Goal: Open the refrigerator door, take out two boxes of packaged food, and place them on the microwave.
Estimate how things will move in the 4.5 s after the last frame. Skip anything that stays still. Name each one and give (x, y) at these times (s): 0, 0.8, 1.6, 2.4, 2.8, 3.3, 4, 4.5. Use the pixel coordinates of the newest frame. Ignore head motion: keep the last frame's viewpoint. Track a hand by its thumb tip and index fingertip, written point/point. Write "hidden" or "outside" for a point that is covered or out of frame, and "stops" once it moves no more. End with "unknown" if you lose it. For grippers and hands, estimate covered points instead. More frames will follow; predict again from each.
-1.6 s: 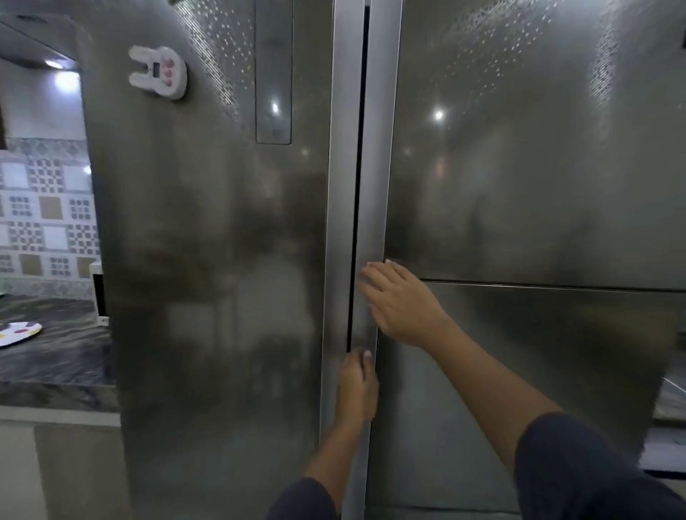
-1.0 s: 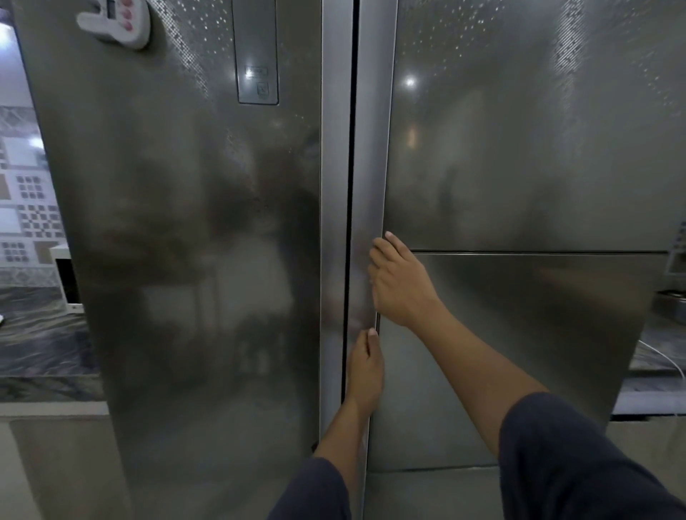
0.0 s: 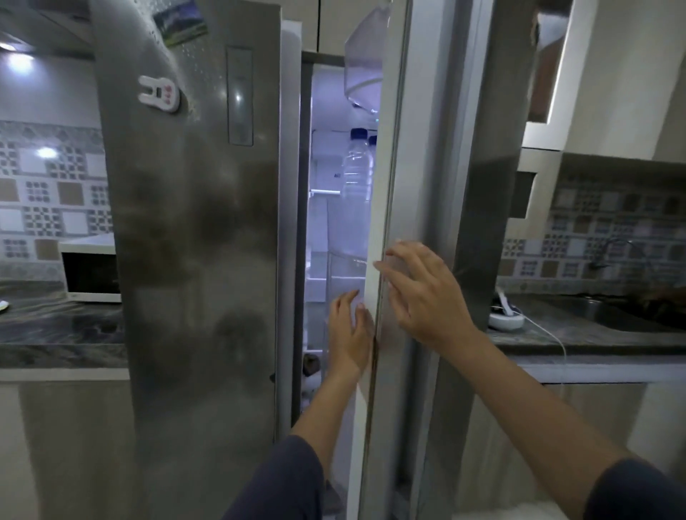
right-hand stainless steel refrigerator door: (434, 268) (568, 279) (609, 292) (606, 280) (602, 284) (513, 302) stops
left hand: (364, 300)/(362, 289) (464, 242)/(456, 220) (580, 262)/(584, 226) (581, 264)/(587, 233) (572, 266)/(580, 232) (437, 273)/(432, 253) (355, 264)/(348, 263) (366, 263)/(355, 266)
right hand: (395, 282)/(383, 262) (496, 256)/(505, 213) (653, 285)/(657, 245) (645, 280)/(657, 245) (626, 268)/(633, 239) (454, 272)/(448, 258) (392, 271)/(397, 266) (386, 270)/(397, 271)

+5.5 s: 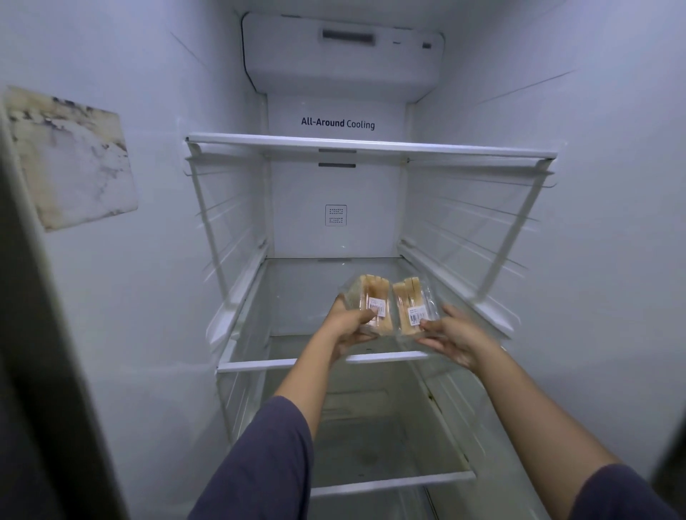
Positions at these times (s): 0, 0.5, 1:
clear plastic sandwich box: (372, 305) (393, 382) hidden
clear plastic sandwich box: (414, 307) (467, 397) hidden
left hand: (375, 315)/(359, 297) (408, 419)/(340, 353) unknown
right hand: (418, 328)/(430, 306) (482, 446)/(479, 383) unknown

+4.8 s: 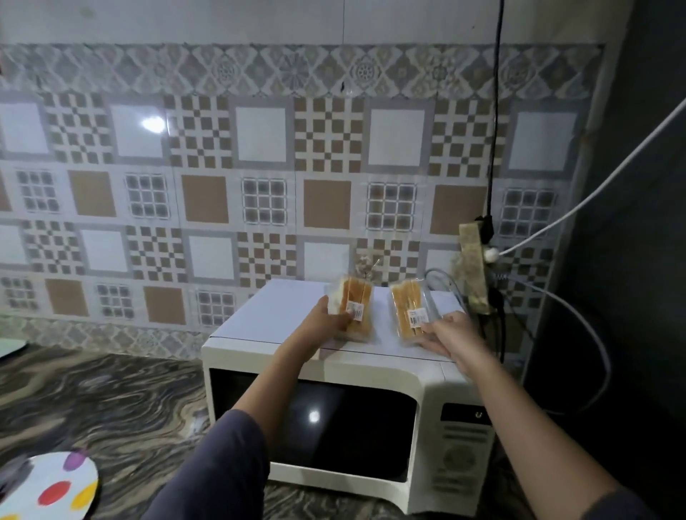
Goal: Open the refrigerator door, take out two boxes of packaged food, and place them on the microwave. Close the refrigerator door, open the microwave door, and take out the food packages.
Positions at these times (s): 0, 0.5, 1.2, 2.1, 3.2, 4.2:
clear plastic sandwich box: (353, 308) (345, 304) (340, 303) hidden hidden hidden
clear plastic sandwich box: (413, 311) (403, 307) (395, 307) hidden hidden hidden
left hand: (352, 312)/(346, 303) (338, 308)/(333, 310) (323, 326)/(325, 302) unknown
right hand: (420, 328)/(426, 327) (411, 322)/(422, 309) (434, 353)/(436, 333) unknown

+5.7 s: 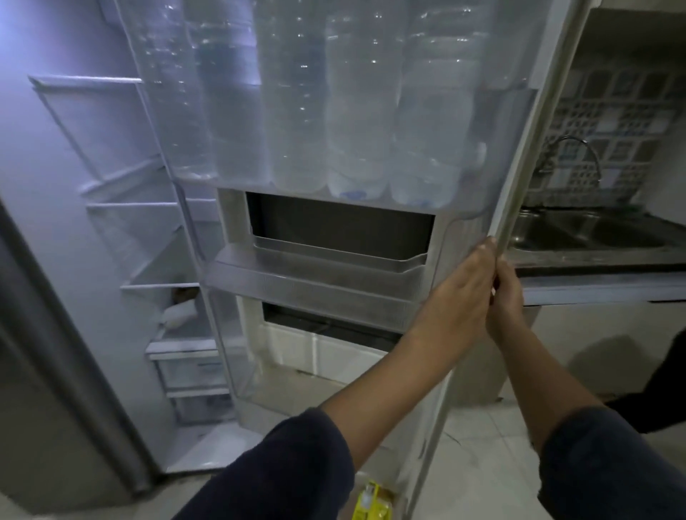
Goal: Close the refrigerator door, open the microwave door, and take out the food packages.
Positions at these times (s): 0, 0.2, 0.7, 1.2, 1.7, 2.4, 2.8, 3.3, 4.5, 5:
right-hand stainless steel refrigerator door: (338, 220) (330, 230) (287, 271) (99, 314) (42, 204) (99, 159) (117, 151) (129, 149) outside hidden
left hand: (469, 304)/(485, 252) (467, 314)/(485, 264) (275, 401)/(293, 340) outside outside outside outside (6, 135)/outside outside outside
right hand: (494, 260)/(473, 255) (496, 271)/(488, 270) (408, 392)/(432, 371) outside/(61, 401) outside (6, 144)/outside (27, 130)/(32, 80) (58, 140)/(59, 91) outside outside

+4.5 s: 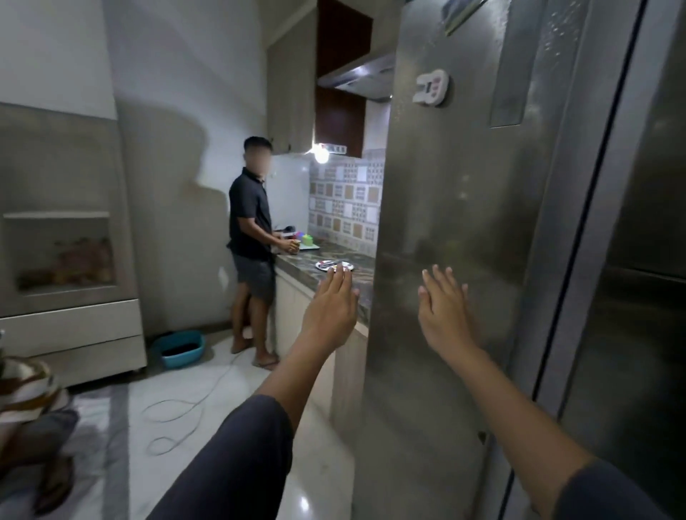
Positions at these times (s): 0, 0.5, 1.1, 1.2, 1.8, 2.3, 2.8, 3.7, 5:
white microwave door with dark window: hidden (397, 258) (397, 258) (397, 258) (397, 258) (404, 261) (403, 262) (400, 267) (367, 266)
left hand: (354, 288)/(346, 266) (291, 279)/(286, 267) (308, 262)/(305, 256) (316, 258)/(313, 252) (380, 259)/(383, 257) (424, 263)/(424, 267) (427, 261)/(423, 265) (407, 263)/(402, 267) (329, 256)/(334, 260)
right hand: (423, 287)/(425, 267) (330, 282)/(333, 273) (337, 274)/(341, 273) (344, 268)/(349, 268) (401, 265)/(409, 265) (441, 251)/(446, 247) (443, 252)/(447, 248) (439, 253)/(447, 247) (331, 240)/(335, 233)

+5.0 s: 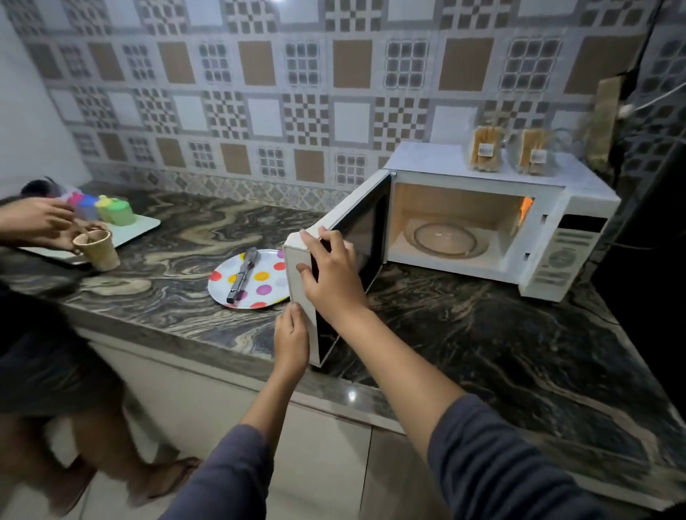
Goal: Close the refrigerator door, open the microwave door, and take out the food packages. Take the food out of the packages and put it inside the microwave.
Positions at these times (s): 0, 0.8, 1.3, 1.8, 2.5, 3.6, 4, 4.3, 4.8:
clear plastic sandwich box: (486, 148) (486, 148) (486, 148) (486, 148) (493, 148) (473, 238) (451, 317) (447, 321) (445, 322)
clear plastic sandwich box: (534, 151) (534, 151) (534, 151) (534, 151) (528, 151) (528, 262) (520, 333) (524, 343) (524, 326)
white microwave door with dark window: (345, 257) (344, 255) (309, 262) stops
left hand: (296, 304)/(304, 301) (335, 369)/(332, 364) (443, 269)/(436, 263) (480, 140)/(467, 135) (495, 154)/(473, 146) (463, 256)/(453, 238) (441, 329)/(432, 311) (438, 334)/(430, 316) (435, 352)/(425, 327)
right hand: (304, 263)/(303, 229) (378, 322)/(377, 295) (509, 265)/(504, 256) (567, 154)/(566, 146) (545, 163)/(542, 155) (550, 288)/(553, 274) (546, 358)/(545, 349) (550, 369)/(549, 360) (508, 323)/(505, 314)

